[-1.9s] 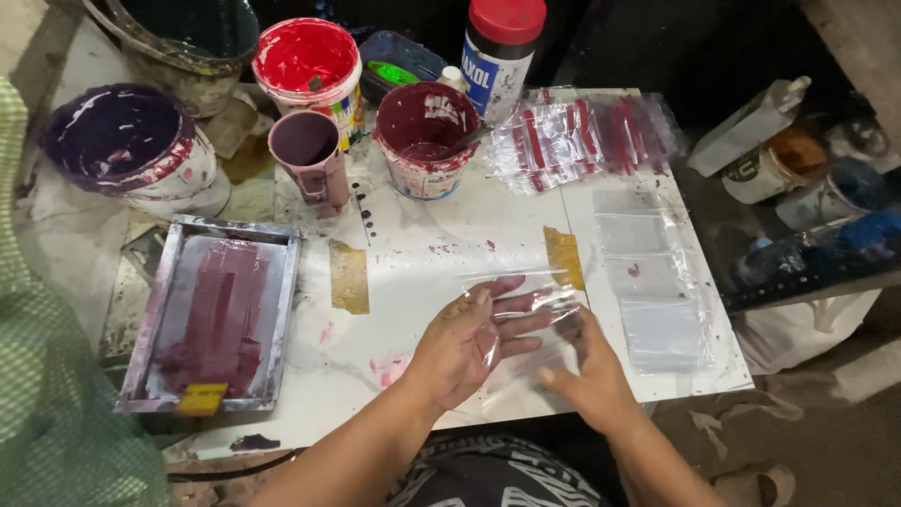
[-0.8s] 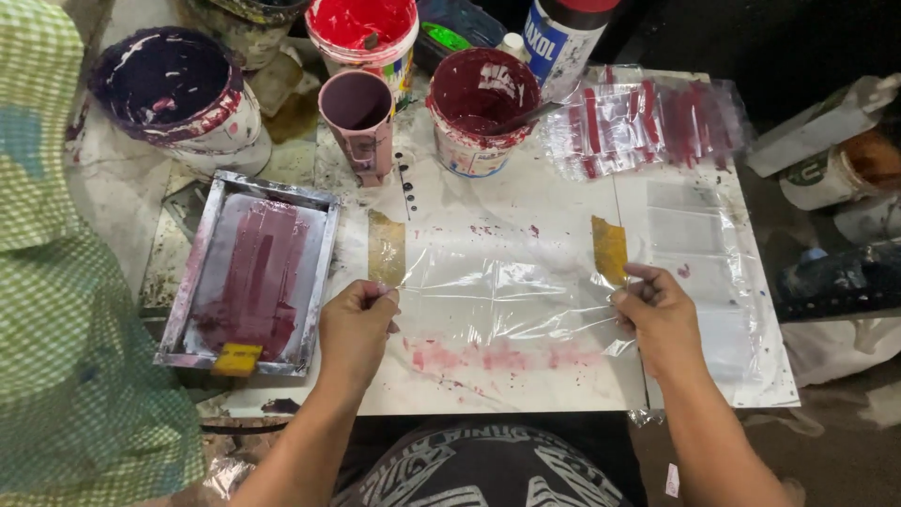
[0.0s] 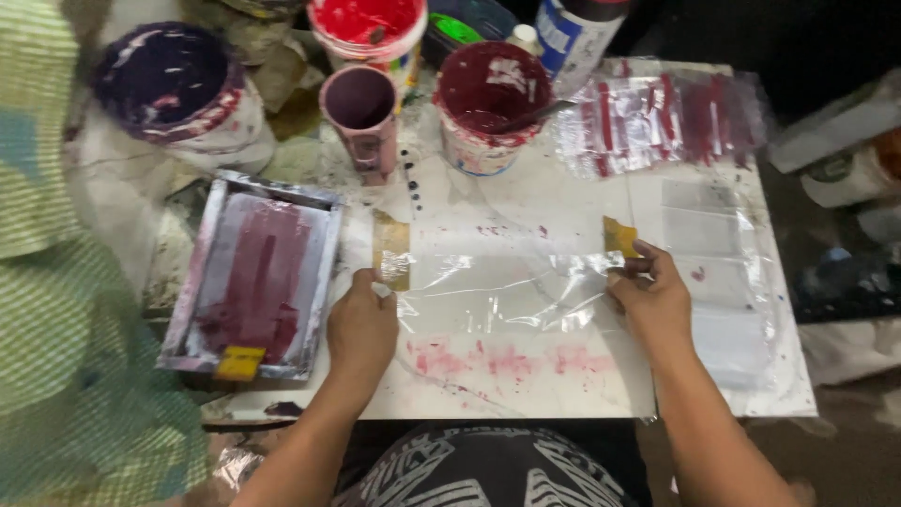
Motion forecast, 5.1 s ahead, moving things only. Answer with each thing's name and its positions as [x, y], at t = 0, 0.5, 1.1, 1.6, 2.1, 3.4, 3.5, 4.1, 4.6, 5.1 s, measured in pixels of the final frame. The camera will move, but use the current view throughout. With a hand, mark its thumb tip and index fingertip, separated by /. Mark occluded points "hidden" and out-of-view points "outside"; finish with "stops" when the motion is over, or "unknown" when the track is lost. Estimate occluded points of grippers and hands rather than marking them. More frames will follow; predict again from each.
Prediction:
left hand: [390, 299]/[380, 282] [388, 300]/[379, 281] [387, 300]/[377, 282] [385, 300]/[375, 281] [469, 341]/[451, 300] [448, 352]/[422, 292] [445, 352]/[419, 294] [443, 349]/[418, 291] [441, 354]/[418, 295] [451, 357]/[430, 298]
right hand: [614, 281]/[636, 249] [623, 310]/[645, 272] [630, 314]/[644, 282] [629, 315]/[642, 286] [582, 330]/[586, 303] [580, 346]/[588, 312] [581, 348]/[589, 313] [589, 346]/[594, 316] [590, 350]/[596, 323] [582, 347]/[594, 305]

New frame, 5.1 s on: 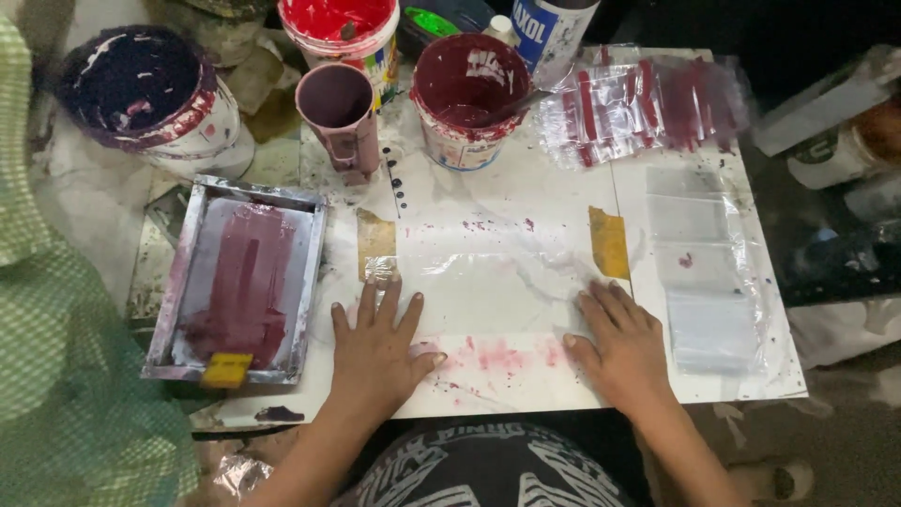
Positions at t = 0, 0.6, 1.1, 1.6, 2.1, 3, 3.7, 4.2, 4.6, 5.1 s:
screen printing frame: [238, 280] [238, 280] [238, 280] [238, 280] [238, 280] [260, 275] [398, 319] [516, 297] [528, 289] [530, 289]
yellow squeegee: [225, 370] [225, 370] [225, 370] [225, 370] [225, 370] [225, 370] [386, 416] [518, 382] [532, 373] [535, 376]
left hand: [440, 354]/[417, 295] [428, 358]/[407, 296] [445, 344]/[420, 283] [440, 339]/[408, 286] [430, 332]/[393, 284] [177, 309]/[170, 313] [329, 352]/[314, 361] [463, 323]/[450, 326] [478, 315]/[463, 315] [480, 321]/[464, 320]
right hand: [571, 338]/[582, 295] [578, 345]/[589, 309] [562, 317]/[579, 273] [568, 315]/[583, 280] [570, 313]/[583, 278] [579, 319]/[591, 275] [552, 369]/[548, 334] [628, 346]/[631, 320] [629, 333]/[631, 316] [611, 331]/[605, 330]

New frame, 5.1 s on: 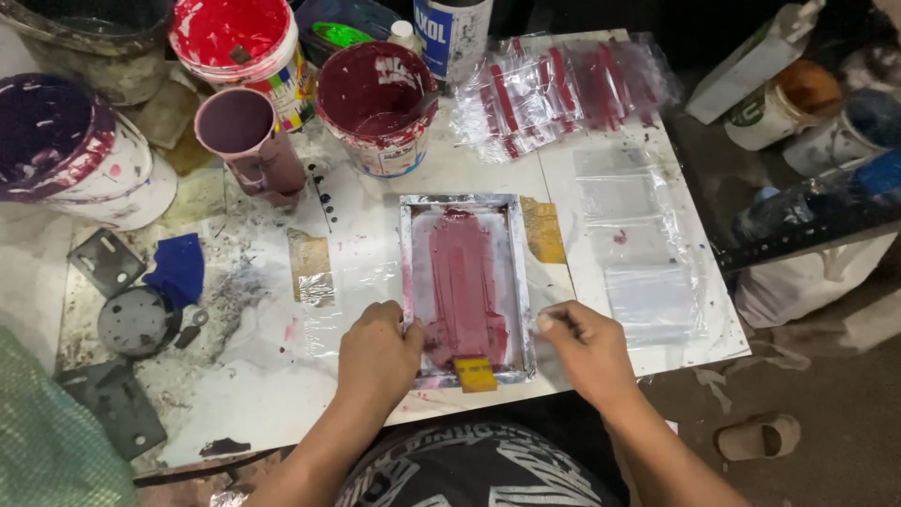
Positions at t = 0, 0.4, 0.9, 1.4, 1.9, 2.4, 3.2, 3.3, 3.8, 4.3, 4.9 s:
clear plastic bag strip: [386, 293] [386, 293] [386, 293] [406, 295] [396, 299] [398, 301] [413, 297] [414, 295] [414, 295] [406, 304] [398, 287]
screen printing frame: [466, 287] [477, 296] [487, 294] [505, 292] [485, 302] [479, 303] [508, 295] [510, 295] [512, 294] [491, 302] [481, 303]
yellow squeegee: [474, 373] [486, 382] [504, 384] [522, 379] [504, 389] [499, 388] [525, 381] [527, 383] [529, 381] [511, 388] [502, 388]
left hand: [412, 326]/[400, 326] [424, 334]/[412, 335] [433, 340]/[413, 339] [320, 320]/[296, 321] [310, 320]/[301, 333] [305, 320]/[297, 337] [391, 375]/[359, 319] [344, 349]/[304, 313] [317, 323]/[293, 324] [304, 336]/[299, 338] [432, 322]/[413, 322]
right hand: [541, 319]/[537, 319] [527, 328]/[550, 337] [540, 322]/[564, 333] [557, 316]/[577, 346] [544, 323]/[565, 340] [540, 321]/[563, 341] [563, 318]/[595, 346] [564, 319]/[594, 346] [565, 318]/[591, 345] [549, 321]/[574, 339] [543, 319]/[565, 342]

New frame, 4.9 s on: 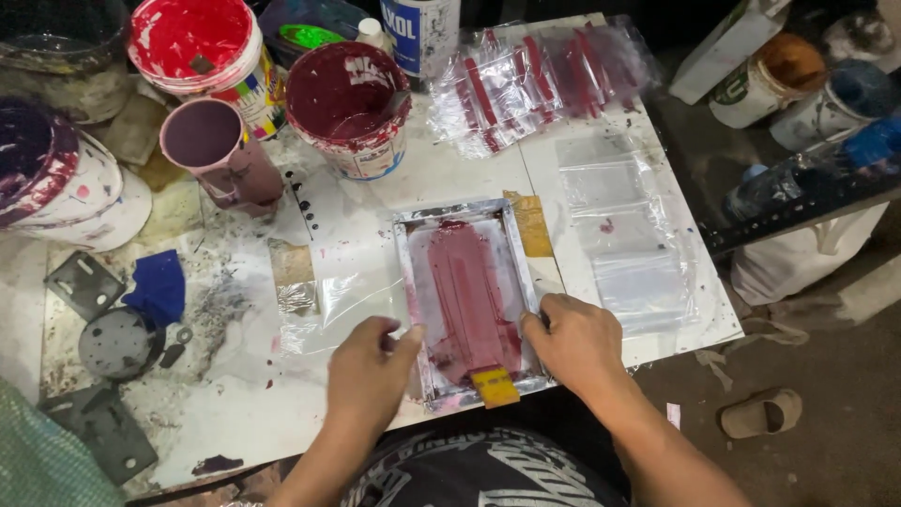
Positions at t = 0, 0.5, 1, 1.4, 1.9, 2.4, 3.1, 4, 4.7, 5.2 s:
screen printing frame: [469, 303] [473, 295] [456, 289] [475, 291] [467, 292] [474, 292] stops
yellow squeegee: [494, 387] [495, 380] [478, 372] [495, 372] [490, 368] [496, 368] stops
right hand: [531, 315]/[554, 337] [532, 309]/[555, 330] [558, 327]/[545, 305] [568, 334]/[549, 322] [561, 330]/[542, 323] [564, 331]/[545, 323] [565, 330]/[547, 325] [565, 328]/[547, 325] [564, 330]/[545, 325] [592, 324]/[572, 319]

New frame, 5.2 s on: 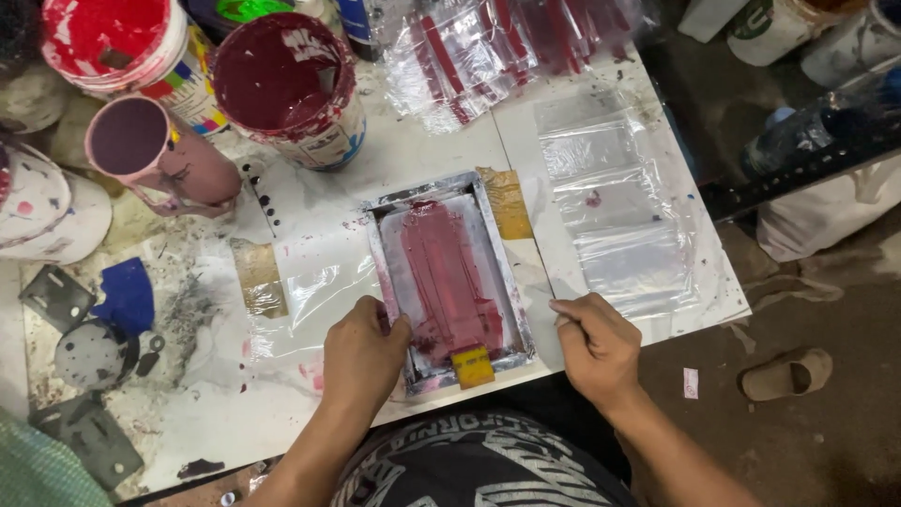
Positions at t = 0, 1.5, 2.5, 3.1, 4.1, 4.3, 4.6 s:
left hand: [402, 325]/[386, 325] [397, 321]/[383, 325] [398, 318]/[384, 325] [398, 319]/[384, 326] [402, 319]/[385, 323] [404, 320]/[385, 322] [405, 325]/[373, 280]
right hand: [569, 312]/[547, 308] [548, 341]/[531, 335] [546, 339]/[533, 332] [546, 338]/[532, 331] [523, 340]/[528, 336] [522, 341]/[528, 336] [523, 345]/[524, 297]

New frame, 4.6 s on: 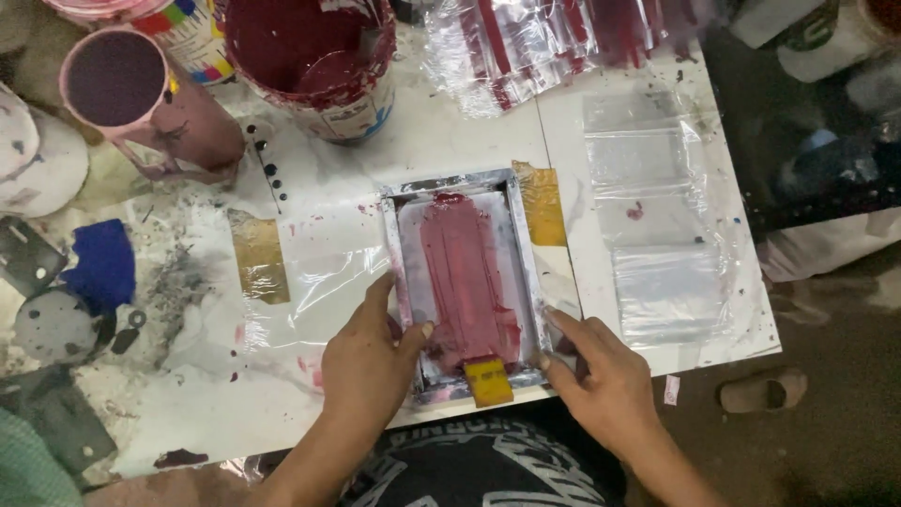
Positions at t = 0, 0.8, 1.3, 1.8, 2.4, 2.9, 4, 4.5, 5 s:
screen printing frame: [466, 283] [458, 294] [448, 297] stops
yellow squeegee: [489, 382] [489, 382] [480, 370] [460, 361] [478, 323] [483, 368] [466, 393] stops
dark ink stirring stick: [367, 45] [367, 45] [367, 45] [367, 45] [367, 45] [367, 45] [329, 28] [333, 4] [376, 36]
left hand: [423, 328]/[390, 274] [451, 373]/[407, 274] [443, 393]/[407, 275] [431, 407]/[401, 287] [430, 413]/[399, 288] [438, 408]/[407, 278] [316, 392]/[236, 351] [320, 383]/[240, 341] [310, 239]/[299, 215]
right hand: [546, 361]/[551, 309] [538, 342]/[539, 319] [497, 386]/[489, 365] [470, 365]/[472, 367] [488, 328]/[491, 323] [498, 390]/[485, 373] [317, 6]/[328, 12] [313, 1]/[325, 12] [351, 41]/[358, 38]

